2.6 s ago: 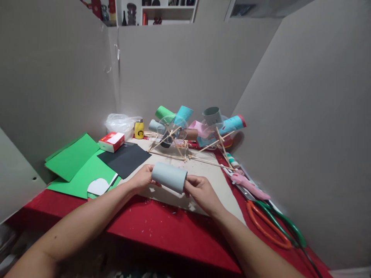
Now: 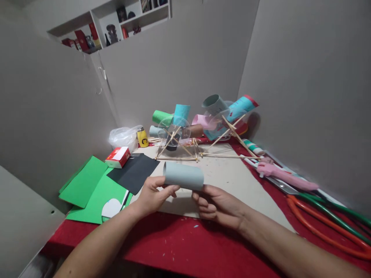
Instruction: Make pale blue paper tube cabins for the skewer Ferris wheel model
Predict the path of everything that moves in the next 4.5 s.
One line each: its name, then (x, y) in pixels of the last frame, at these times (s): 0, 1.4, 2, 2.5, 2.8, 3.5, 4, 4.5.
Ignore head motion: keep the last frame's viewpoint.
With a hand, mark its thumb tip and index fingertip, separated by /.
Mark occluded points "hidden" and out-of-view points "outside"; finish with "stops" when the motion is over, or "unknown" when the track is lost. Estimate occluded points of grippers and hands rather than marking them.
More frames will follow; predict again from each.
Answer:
left hand: (178, 185)/(176, 193) (176, 183)/(178, 187) (176, 183)/(179, 186) (170, 176)/(170, 180) (170, 178)/(171, 181) (173, 180)/(173, 182) (178, 184)/(180, 189) (177, 186)/(179, 189)
right hand: (192, 187)/(196, 198) (188, 186)/(193, 198) (188, 186)/(194, 197) (208, 173)/(199, 181) (200, 175)/(195, 175) (199, 175)/(196, 183) (186, 189)/(194, 201) (186, 192)/(195, 203)

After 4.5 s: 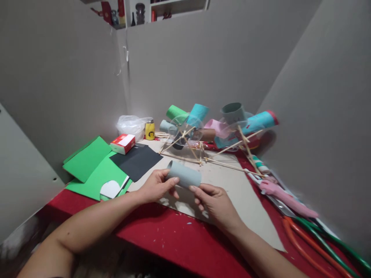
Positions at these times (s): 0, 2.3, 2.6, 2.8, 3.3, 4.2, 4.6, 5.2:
pale blue paper strip: (184, 175) (178, 171) (178, 174) (179, 174) (177, 173) (179, 186) (182, 191) (188, 181)
left hand: (184, 180)/(183, 184) (177, 183)/(183, 178) (177, 187)/(182, 186) (175, 188)/(182, 187) (175, 173)/(176, 176) (173, 177)/(174, 180) (175, 182)/(173, 184) (173, 168)/(176, 166)

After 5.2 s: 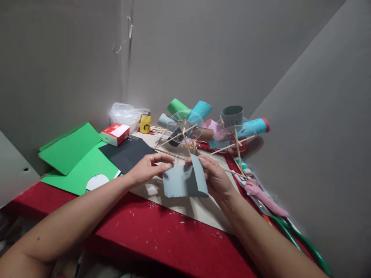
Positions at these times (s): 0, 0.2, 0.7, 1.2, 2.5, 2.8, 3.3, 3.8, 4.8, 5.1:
pale blue paper strip: (187, 180) (185, 173) (180, 175) (184, 167) (191, 228) (179, 215) (169, 221) (168, 214) (167, 212) (164, 218)
left hand: (172, 165)/(174, 162) (168, 159)/(168, 148) unknown
right hand: (198, 158)/(194, 160) (201, 155)/(199, 157) (194, 156)/(193, 157) (205, 149)/(201, 152) (185, 182)/(184, 190) (189, 173)/(187, 179) (185, 178)/(188, 192) (184, 179)/(187, 192) (188, 172)/(191, 192) (177, 189)/(185, 201)

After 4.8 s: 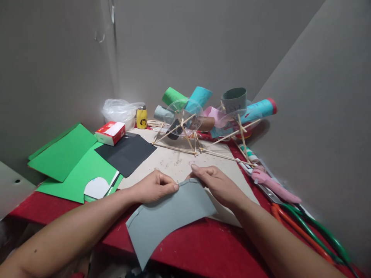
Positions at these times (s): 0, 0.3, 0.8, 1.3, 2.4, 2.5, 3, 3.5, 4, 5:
pale blue paper strip: (168, 214) (166, 221) (168, 200) (166, 214) (163, 224) (162, 224) (163, 228) (169, 227) (169, 219) (170, 224)
left hand: (181, 187)/(166, 196) (176, 194)/(163, 199) (175, 190)/(172, 196) unknown
right hand: (188, 169)/(193, 189) (177, 189)/(188, 200) unknown

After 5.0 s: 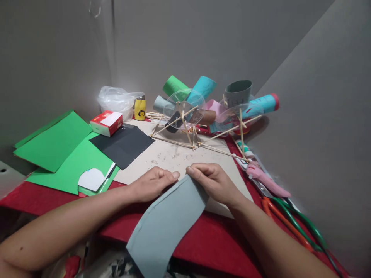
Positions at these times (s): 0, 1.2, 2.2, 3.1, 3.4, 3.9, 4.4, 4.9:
pale blue paper strip: (167, 217) (172, 209) (178, 206) (183, 201) (179, 210) (187, 207) (182, 196) (184, 162)
left hand: (183, 175)/(165, 190) (182, 174)/(165, 188) (182, 176)/(162, 186) (181, 186)/(164, 193) (184, 192)/(165, 198) (180, 196)/(175, 203) (180, 183)/(173, 190) (172, 163)/(169, 172)
right hand: (186, 169)/(203, 184) (191, 165)/(207, 179) (193, 168)/(197, 176) (200, 158)/(195, 155) (181, 184)/(188, 193) (186, 185)/(187, 189) (191, 177)/(185, 171) (187, 158)/(180, 162)

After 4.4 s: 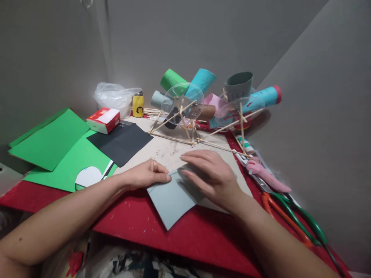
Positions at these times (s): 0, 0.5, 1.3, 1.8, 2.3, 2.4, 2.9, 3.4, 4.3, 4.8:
pale blue paper strip: (179, 193) (181, 158) (185, 166) stops
left hand: (177, 179)/(170, 187) (168, 160)/(166, 169) (168, 159)/(167, 177) (167, 160)/(169, 178) (167, 160)/(168, 183) (166, 160)/(169, 182) (164, 160)/(169, 183) (165, 159)/(169, 184) (168, 161)/(170, 182) (172, 167)/(161, 183)
right hand: (187, 174)/(181, 168) (184, 155)/(177, 158) (179, 162)/(175, 161) (180, 161)/(178, 162) (175, 166)/(172, 166) (174, 166)/(173, 165) (174, 166)/(174, 165) (176, 165)/(176, 163) (178, 165)/(177, 162) (177, 166)/(176, 165)

